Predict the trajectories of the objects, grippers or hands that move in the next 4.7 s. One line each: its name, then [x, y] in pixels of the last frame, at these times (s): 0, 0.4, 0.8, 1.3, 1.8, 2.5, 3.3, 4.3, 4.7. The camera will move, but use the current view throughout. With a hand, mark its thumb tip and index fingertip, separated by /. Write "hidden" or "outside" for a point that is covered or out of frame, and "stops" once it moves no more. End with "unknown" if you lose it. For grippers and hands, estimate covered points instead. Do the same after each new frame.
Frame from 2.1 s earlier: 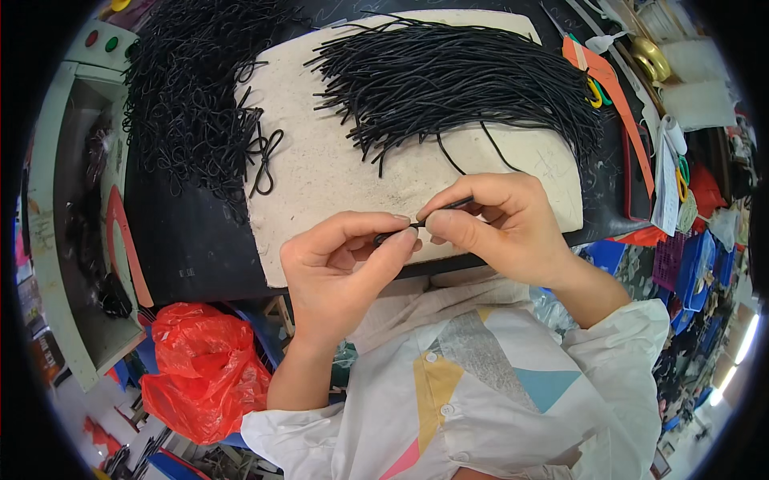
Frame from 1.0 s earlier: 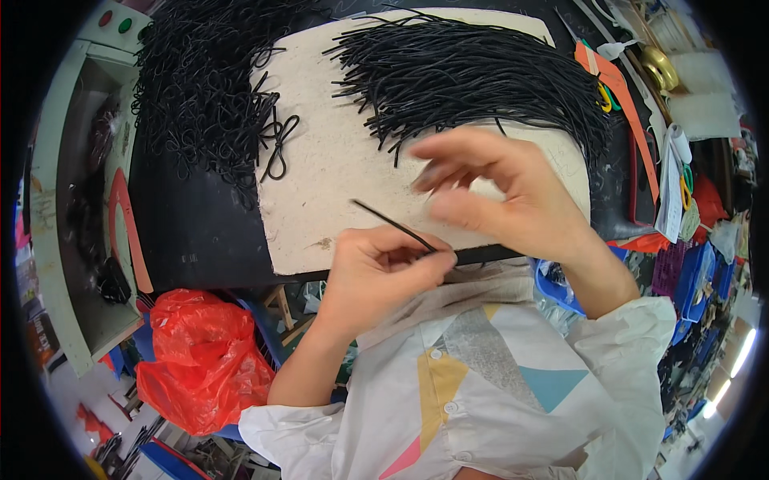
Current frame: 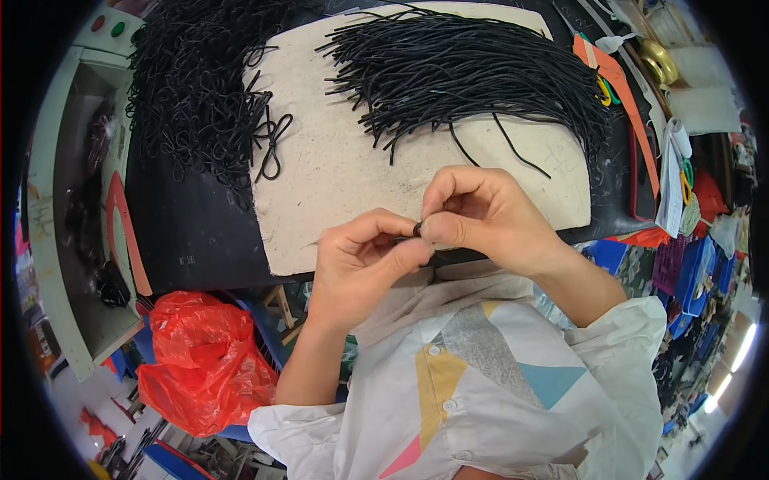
left hand: [420, 245]/[420, 232] [410, 248]/[405, 233] [406, 242]/[395, 230] [402, 239]/[402, 222] [399, 226]/[404, 215] [400, 224]/[400, 213] [387, 218]/[391, 206] [393, 221]/[397, 210] [395, 227]/[396, 215]
right hand: [433, 230]/[426, 222] [439, 233]/[427, 227] [450, 234]/[443, 228] [450, 206]/[441, 193] [441, 219]/[428, 198] [446, 202]/[438, 188] [438, 224]/[450, 220] [436, 219]/[434, 223] [445, 227]/[449, 222]

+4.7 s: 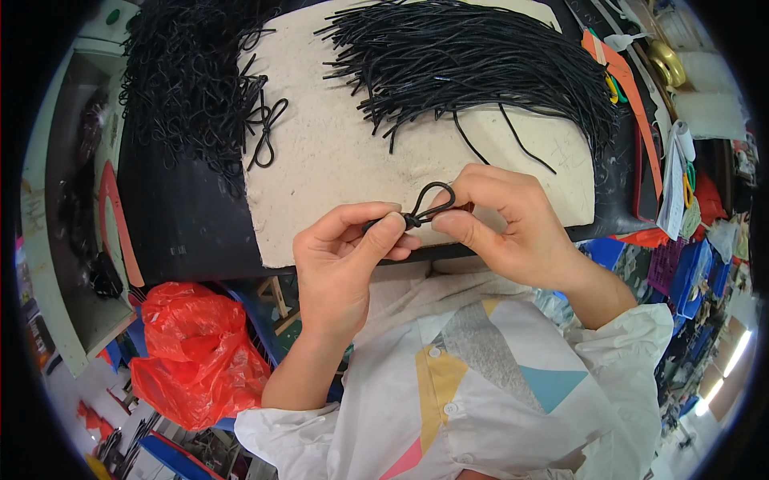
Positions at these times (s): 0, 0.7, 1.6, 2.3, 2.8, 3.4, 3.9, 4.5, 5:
black cord: [411, 220] [430, 214] [427, 216] [431, 226] [417, 222] [264, 102] stops
black cord: hidden hidden hidden hidden hidden hidden [427, 94] [374, 126] [372, 167]
left hand: [393, 219]/[395, 207] [400, 226]/[400, 201] [415, 240]/[417, 215] [406, 226]/[419, 225] [405, 226]/[417, 224] [271, 137]/[265, 122] [373, 130]/[381, 104] [376, 137]/[373, 129] [384, 173]/[382, 161]
right hand: [446, 221]/[451, 216] [447, 208]/[436, 200] [437, 225]/[429, 212] [442, 205]/[437, 211] [448, 199]/[436, 219] [482, 97]/[482, 89] [471, 92]/[464, 77] [478, 118]/[463, 100] [460, 130]/[432, 110]

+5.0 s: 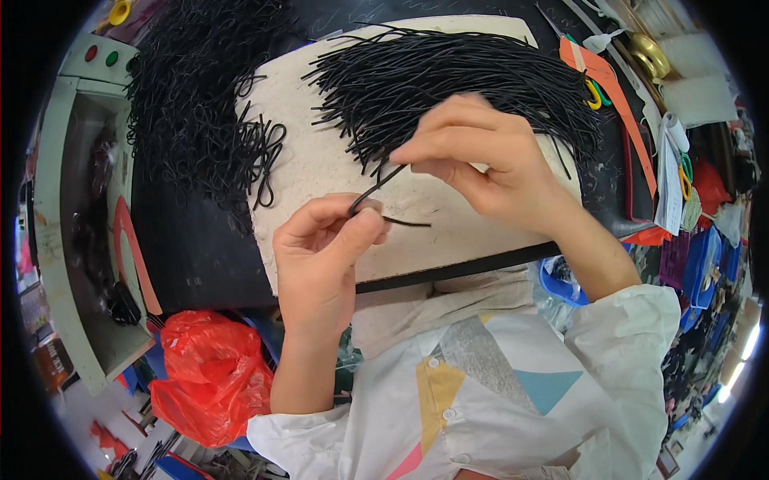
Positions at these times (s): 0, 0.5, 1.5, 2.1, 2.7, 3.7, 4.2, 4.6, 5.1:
black cord: [357, 209] [382, 221] [402, 240] [424, 293] [397, 244] [410, 257] [390, 244] [408, 258] [402, 254]
left hand: [367, 214]/[365, 203] [379, 229]/[372, 196] [396, 255]/[394, 237] [433, 290]/[429, 279] [395, 252]/[399, 243] [400, 263]/[389, 253] [379, 255]/[376, 240] [390, 255]/[395, 244] [387, 252]/[391, 242]
right hand: [434, 166]/[405, 153] [412, 226]/[405, 220] [420, 247]/[427, 214] [384, 273]/[362, 248] [416, 270]/[412, 248] [431, 255]/[420, 250] [434, 239]/[427, 224] [426, 234]/[417, 216] [422, 244]/[414, 229]

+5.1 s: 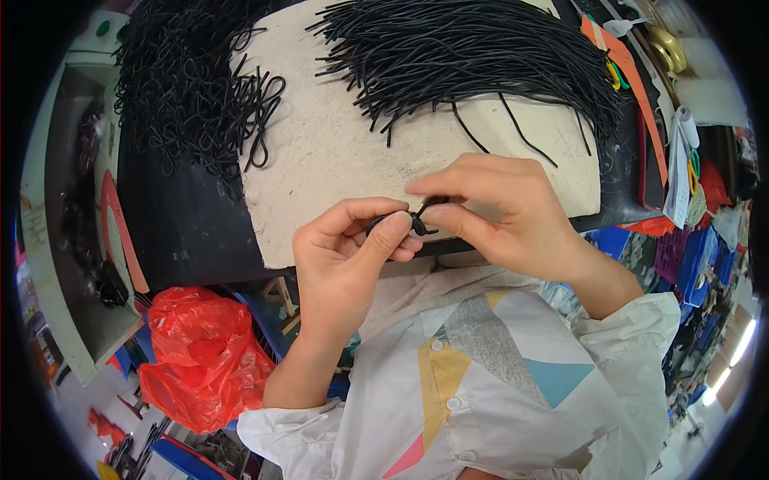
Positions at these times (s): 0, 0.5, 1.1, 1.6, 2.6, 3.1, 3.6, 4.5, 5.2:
left hand: [398, 218]/[402, 207] [388, 212]/[392, 201] [391, 214]/[393, 199] [401, 217]/[407, 208] [383, 209]/[387, 196] [397, 216]/[407, 200] [405, 225]/[411, 206] [384, 215]/[389, 209] [402, 231]/[398, 188]
right hand: [440, 210]/[432, 193] [435, 219]/[437, 217] [436, 207]/[433, 208] [434, 205]/[427, 201] [432, 224]/[437, 224] [436, 205]/[425, 197] [436, 208]/[430, 200] [432, 227]/[442, 226] [442, 218]/[433, 205]

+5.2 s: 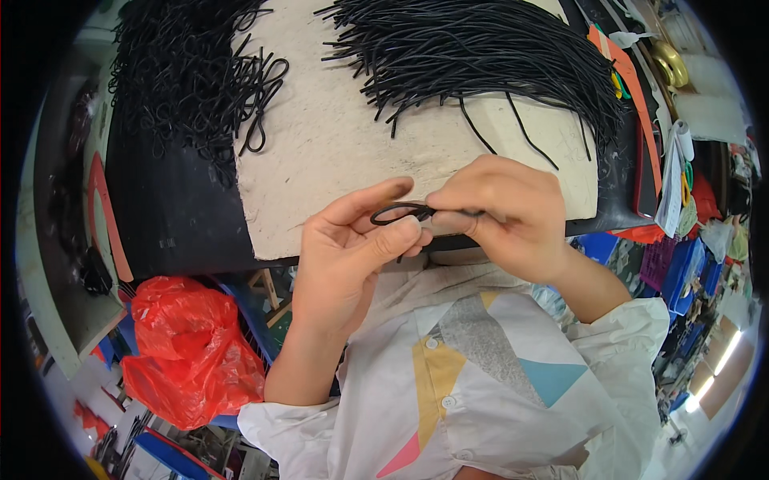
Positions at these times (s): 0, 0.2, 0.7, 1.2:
black cord: [425, 211] [424, 215] [423, 217] [424, 231]
left hand: [407, 224]/[402, 180] [412, 236]/[401, 187] [374, 201]/[398, 204] [406, 221]/[417, 219]
right hand: [447, 213]/[440, 199] [445, 210]/[436, 201] [446, 192]/[435, 198] [448, 212]/[439, 213]

